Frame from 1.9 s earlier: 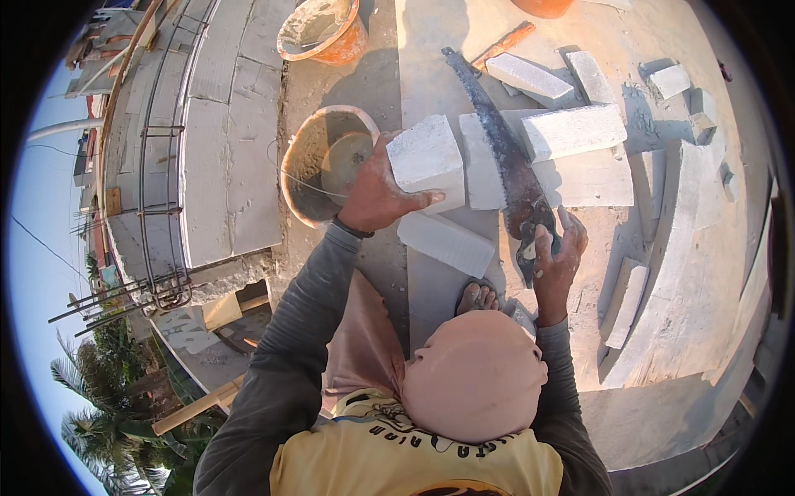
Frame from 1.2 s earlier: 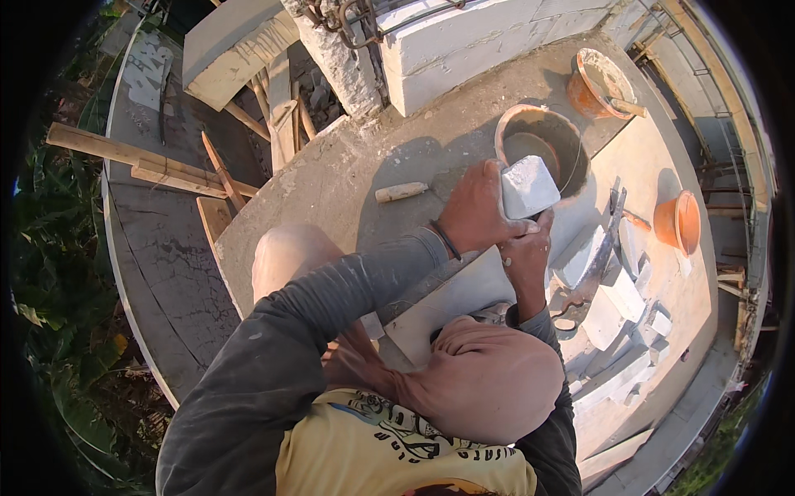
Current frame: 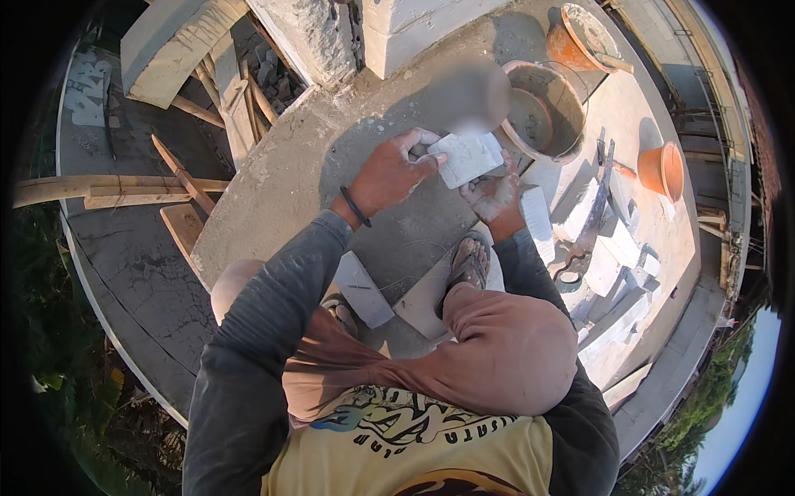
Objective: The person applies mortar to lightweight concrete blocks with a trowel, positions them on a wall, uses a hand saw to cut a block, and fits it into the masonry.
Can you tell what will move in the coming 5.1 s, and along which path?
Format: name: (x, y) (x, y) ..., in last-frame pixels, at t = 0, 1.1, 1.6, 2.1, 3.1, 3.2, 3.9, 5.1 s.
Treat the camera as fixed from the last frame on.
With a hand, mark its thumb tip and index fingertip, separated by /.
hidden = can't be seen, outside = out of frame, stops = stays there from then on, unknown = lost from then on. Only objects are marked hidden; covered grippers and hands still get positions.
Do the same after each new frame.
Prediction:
long white concrete block: (470, 159) (450, 219) stops
wooden-handled pointed trowel: (416, 156) (416, 156) (416, 156) (416, 156) (416, 156) (414, 157) (458, 144) (420, 93)
left hand: (442, 159)/(436, 148) (433, 233)/(416, 232) (441, 234)/(419, 220) (509, 84)/(499, 85) (443, 110)/(429, 84) (426, 128)/(414, 97) (456, 195)/(446, 176) (347, 358)/(348, 304)
right hand: (506, 151)/(478, 147) (554, 165)/(551, 160) (561, 121)/(572, 106) (523, 143)/(527, 122) (572, 148)/(563, 143) (558, 155)/(547, 151) (459, 168)/(446, 173) (408, 133)/(419, 128)

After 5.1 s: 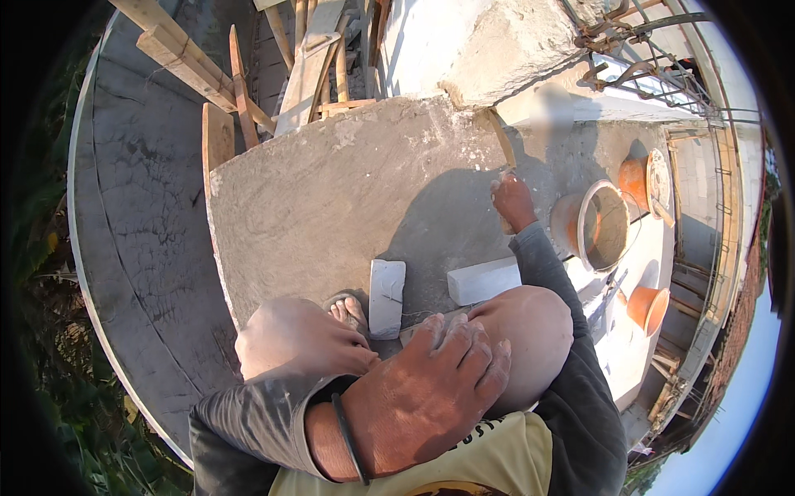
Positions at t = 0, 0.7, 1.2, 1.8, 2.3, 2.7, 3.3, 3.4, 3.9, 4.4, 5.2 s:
bucket of dark gray mortar: (594, 226) (594, 226) (594, 226) (578, 219) (432, 184) (435, 194) (427, 187) (431, 189) (436, 206) (439, 213) (450, 216)
wooden-handled pointed trowel: (503, 149) (613, 239) (598, 269) (605, 250) (493, 165) (448, 160) (450, 168) (464, 164) (474, 185) (428, 178) (451, 173)
left hand: (469, 396)/(501, 346) (536, 327)/(549, 266) (585, 226)/(578, 180) (535, 214)/(527, 212) (371, 195)/(371, 195) (428, 195)/(391, 129) (372, 175)/(374, 150) (376, 179)/(376, 147) (377, 197)/(382, 156) (385, 192)/(391, 155) (396, 199)/(399, 157)
right hand: (493, 184)/(502, 185) (600, 278)/(601, 270) (611, 301)/(622, 292) (614, 293)/(617, 287) (524, 201)/(518, 180) (474, 211)/(470, 204) (495, 216)/(494, 214) (493, 200)/(493, 198) (489, 215)/(491, 206) (466, 229)/(463, 217) (479, 231)/(481, 227)

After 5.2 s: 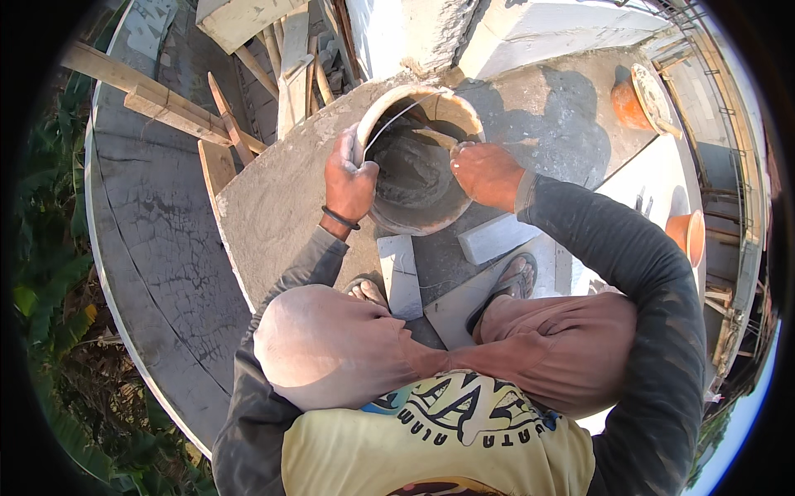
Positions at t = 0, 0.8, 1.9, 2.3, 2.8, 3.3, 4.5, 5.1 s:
bucket of dark gray mortar: (417, 159) (413, 165) (407, 157) (410, 158) (403, 154) (399, 154) (359, 162) (347, 165)
wooden-handled pointed trowel: (437, 140) (442, 162) (417, 156) (430, 149) (429, 177) (433, 146) (487, 116) (481, 102)
left hand: (369, 163)/(362, 125) (367, 172)/(360, 133) (352, 173)/(343, 134) (350, 183)/(341, 146) (346, 168)/(336, 135) (351, 170)/(335, 137) (300, 199)/(289, 168) (286, 200)/(282, 172)
right hand: (466, 176)/(468, 173) (470, 195)/(470, 189) (464, 201)/(462, 193) (479, 188)/(480, 185) (463, 201)/(458, 188) (487, 177)/(491, 165) (521, 120)/(508, 123) (500, 119)/(500, 132)

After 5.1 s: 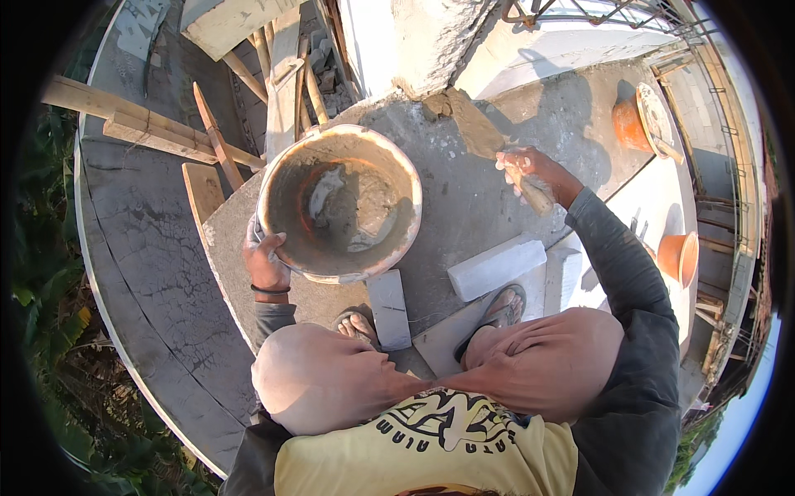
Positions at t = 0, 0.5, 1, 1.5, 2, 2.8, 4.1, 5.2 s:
bucket of dark gray mortar: (340, 203) (347, 204) (348, 203) (348, 203) (348, 203) (344, 204) (267, 258) (294, 241)
wooden-handled pointed trowel: (484, 136) (467, 146) (468, 138) (466, 141) (467, 148) (488, 147) (448, 154) (472, 142)
left hand: (278, 239)/(273, 206) (284, 219)/(269, 187) (410, 444)/(369, 324) (392, 381)/(391, 312) (236, 275)/(202, 224) (246, 224)/(285, 213) (193, 285)/(235, 259) (247, 262)/(277, 245)
right hand: (503, 158)/(502, 169) (473, 166)/(479, 176) (477, 176)/(482, 165) (485, 180)/(488, 172) (479, 177)/(464, 177) (492, 196)/(497, 187) (454, 195)/(464, 187) (485, 172)/(492, 173)

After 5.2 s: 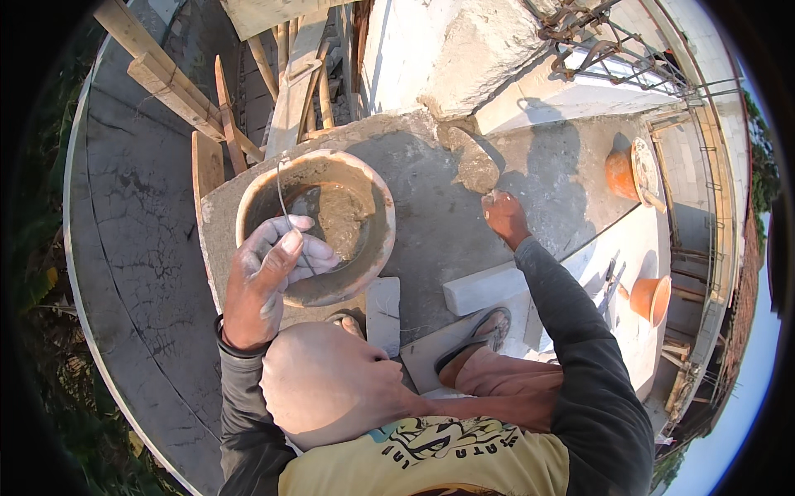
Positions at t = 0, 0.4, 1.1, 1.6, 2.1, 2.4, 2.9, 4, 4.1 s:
bucket of dark gray mortar: (316, 227) (323, 227) (314, 231) (316, 231) (318, 230) (312, 228) (235, 255) (371, 213) (375, 212)
wooden-handled pointed trowel: (477, 167) (490, 159) (450, 165) (478, 157) (470, 152) (474, 178) (424, 136) (475, 162) (470, 163)
right hand: (485, 196)/(491, 199) (491, 193)/(494, 194) (457, 185)/(450, 191) (474, 195)/(480, 194) (486, 184)/(493, 182) (473, 199)/(466, 207) (427, 145)/(409, 143) (514, 187)/(519, 182) (511, 184)/(516, 178)

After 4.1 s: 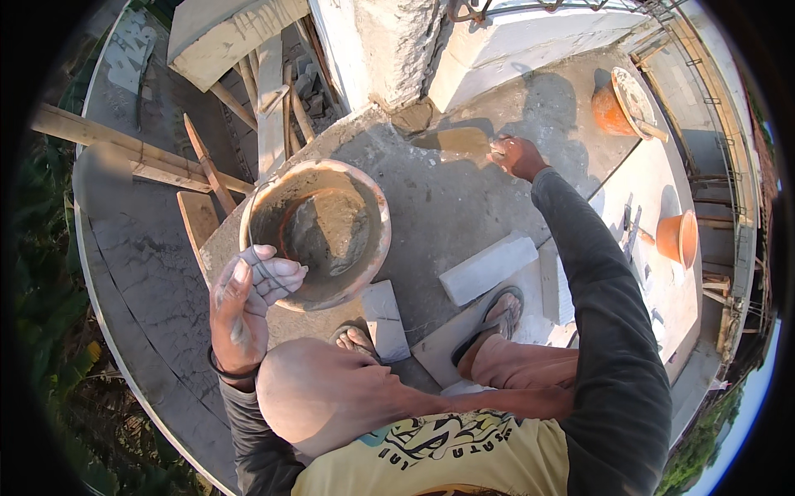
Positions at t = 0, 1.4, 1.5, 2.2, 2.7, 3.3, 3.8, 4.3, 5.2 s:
bucket of dark gray mortar: (316, 234) (312, 237) (310, 240) (451, 213) (675, 190) (659, 203) (661, 196) stops
wooden-handled pointed trowel: (460, 143) (378, 188) (377, 191) (672, 210) stops
orange bucket of pale mortar: (622, 104) (622, 104) (622, 104) (622, 104) (622, 104) (622, 104) (622, 104) (610, 118) (582, 160)
left hand: (239, 265)/(271, 249) (250, 272)/(243, 255) (251, 275)/(250, 258) (300, 226)/(313, 191) (322, 192)/(310, 164) (400, 204)/(388, 165) (455, 222)/(448, 179) (377, 243)/(366, 186) (366, 263)/(372, 220)
right hand: (490, 156)/(495, 148) (382, 228)/(386, 217) (378, 229)/(381, 219) (541, 151)/(491, 159) (723, 175)/(713, 163) (698, 192)/(697, 189) (625, 138)/(621, 133) (632, 132)/(624, 124) (498, 283)/(481, 249)

